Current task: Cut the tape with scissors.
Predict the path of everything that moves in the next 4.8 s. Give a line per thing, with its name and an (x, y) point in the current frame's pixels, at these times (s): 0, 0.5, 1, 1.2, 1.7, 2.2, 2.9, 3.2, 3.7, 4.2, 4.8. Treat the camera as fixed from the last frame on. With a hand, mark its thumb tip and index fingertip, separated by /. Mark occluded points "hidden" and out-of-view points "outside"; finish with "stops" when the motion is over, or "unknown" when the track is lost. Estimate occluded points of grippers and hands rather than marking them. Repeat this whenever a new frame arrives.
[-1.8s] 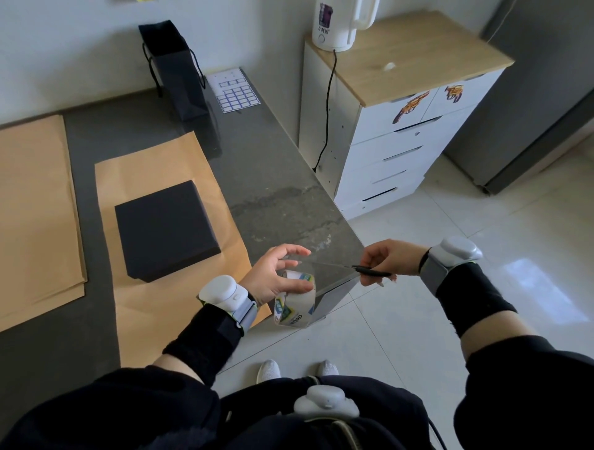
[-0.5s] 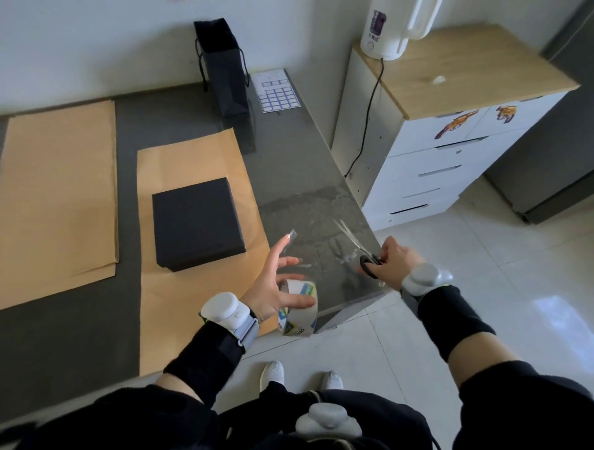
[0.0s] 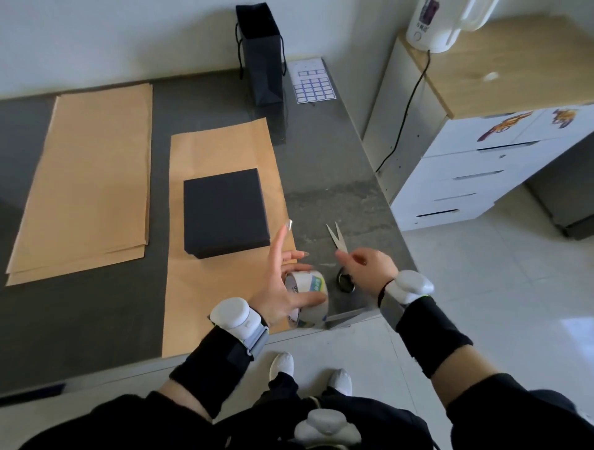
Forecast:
roll of clear tape: (307, 299) (331, 284) (346, 293) (348, 294) (353, 291) (355, 290) (351, 283) (345, 277) (311, 232) (350, 145) (350, 161)
strip of clear tape: (290, 225) (321, 213) (341, 219) (344, 220) (354, 215) (358, 214) (347, 208) (342, 205) (295, 174) hidden hidden
left hand: (328, 300)/(291, 225) (354, 281)/(321, 208) (373, 293)/(338, 211) (377, 291)/(342, 212) (380, 288)/(353, 212) (382, 286)/(359, 212) (381, 285)/(348, 206) (372, 286)/(344, 203) (324, 247)/(292, 172) (320, 166)/(301, 130) (324, 178)/(300, 147)
right hand: (338, 248)/(346, 269) (355, 258)/(360, 246) (365, 264)/(370, 254) (371, 263)/(367, 257) (369, 261)/(370, 253) (372, 258)/(371, 255) (377, 245)/(371, 241) (345, 258)/(353, 242) (309, 226)/(315, 200) (340, 153)/(333, 151) (343, 179)/(342, 184)

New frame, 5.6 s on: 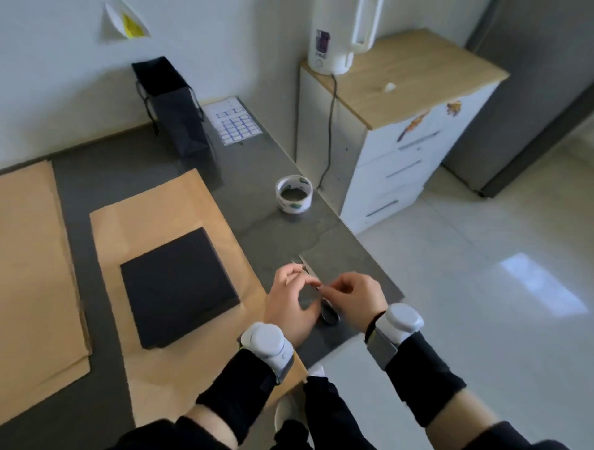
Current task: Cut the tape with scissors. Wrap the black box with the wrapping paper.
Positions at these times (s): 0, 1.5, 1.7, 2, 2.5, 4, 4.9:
strip of clear tape: (318, 286) (385, 340) (387, 340) (391, 334) (391, 334) hidden hidden
left hand: (322, 296)/(320, 283) (375, 360)/(380, 315) (372, 352)/(381, 310) (373, 354)/(377, 310) (340, 383)/(326, 392) (140, 311)/(149, 278) (198, 289)/(183, 262)
right hand: (315, 289)/(326, 295) (385, 332)/(387, 345) (389, 333)/(387, 344) (406, 363)/(411, 384) (362, 411)/(374, 436) (206, 289)/(231, 264) (268, 257)/(272, 263)

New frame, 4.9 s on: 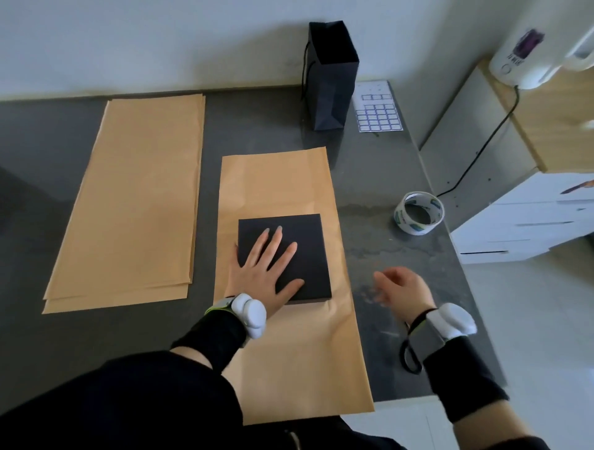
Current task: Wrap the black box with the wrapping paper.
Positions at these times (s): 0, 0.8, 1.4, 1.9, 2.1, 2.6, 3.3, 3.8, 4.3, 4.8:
black-handled scissors: (408, 339) (432, 326) (437, 318) (431, 316) stops
tan and green wrapping paper: (290, 304) (290, 304) (290, 304) (282, 308) (282, 313) (272, 293) (274, 263) (280, 261) stops
left hand: (299, 276)/(291, 241) (299, 277)/(289, 253) (299, 279)/(292, 239) (295, 283)/(281, 268) (295, 281)/(279, 271) (290, 264)/(284, 290) (271, 252)/(261, 246) (272, 249)/(268, 244) (270, 250)/(263, 246) (271, 249)/(268, 228)
right hand: (373, 272)/(375, 280) (429, 342)/(442, 347) (433, 324)/(442, 332) (348, 383)/(368, 381) (349, 390)/(351, 383) (357, 291)/(342, 298) (340, 245)/(331, 244) (299, 301)/(295, 269) (289, 308)/(292, 261) (289, 316)/(278, 259)

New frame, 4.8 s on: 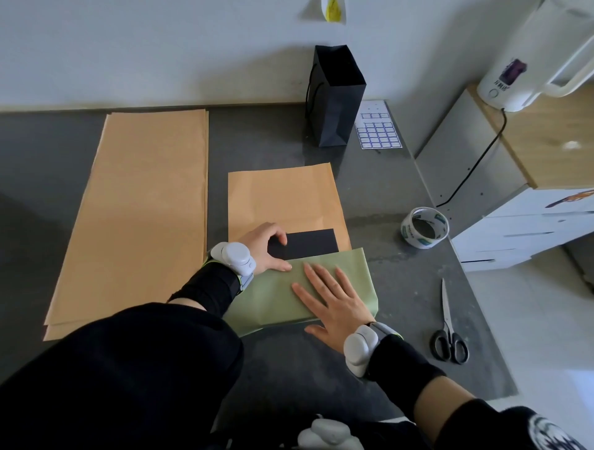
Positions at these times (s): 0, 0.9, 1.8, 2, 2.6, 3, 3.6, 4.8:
tan and green wrapping paper: (295, 278) (296, 279) (307, 311) (305, 310) (308, 312) stops
left hand: (289, 266)/(286, 245) (291, 267)/(289, 232) (302, 302)/(298, 254) (302, 299)/(301, 260) (308, 300)/(286, 261) (311, 303)/(286, 269) stops
right hand: (307, 333)/(297, 277) (324, 346)/(294, 280) (319, 399)/(301, 319) (321, 399)/(302, 317) (315, 399)/(300, 319) (307, 252)/(308, 233) (297, 227)/(286, 185) (292, 221)/(298, 181)

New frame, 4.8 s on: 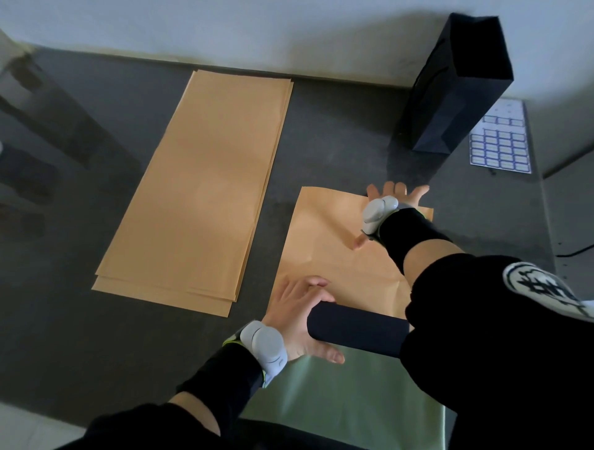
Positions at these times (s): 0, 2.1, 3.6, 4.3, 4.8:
left hand: (347, 357)/(335, 301) (344, 356)/(312, 334) (265, 301)/(270, 314) (278, 368)/(274, 362) (279, 353)/(273, 351)
right hand: (354, 239)/(374, 191) (384, 401)/(381, 407) (367, 433)/(350, 406) (368, 431)/(348, 408) (344, 443)/(348, 408)

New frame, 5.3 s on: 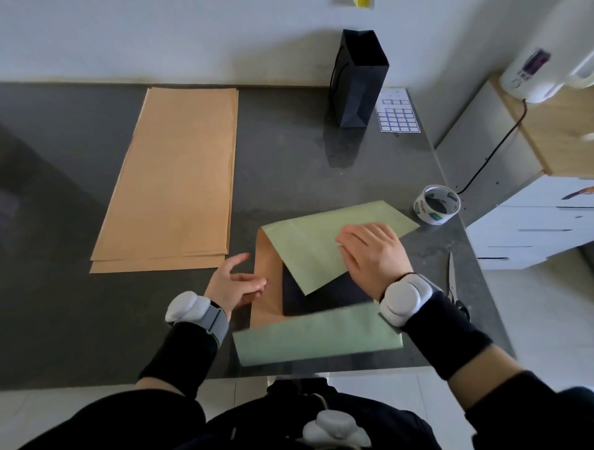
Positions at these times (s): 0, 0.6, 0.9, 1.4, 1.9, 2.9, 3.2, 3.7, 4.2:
tan and green wrapping paper: (320, 269) (318, 316) (316, 310) (317, 277) (321, 277) (316, 269) (313, 267) (317, 265) (322, 268)
left hand: (267, 282)/(250, 257) (296, 266)/(284, 245) (316, 296)/(318, 258) (297, 238)/(312, 255) (298, 242)/(299, 268) (252, 280)/(256, 301) (265, 279)/(250, 300) (271, 264)/(251, 250) (325, 267)/(315, 224)
right hand: (348, 241)/(342, 238) (335, 388)/(331, 354) (345, 366)/(343, 368) (342, 244)/(338, 245) (333, 249)/(335, 251) (325, 242)/(328, 246) (324, 241)/(327, 243) (328, 250)/(334, 253) (349, 229)/(354, 210)

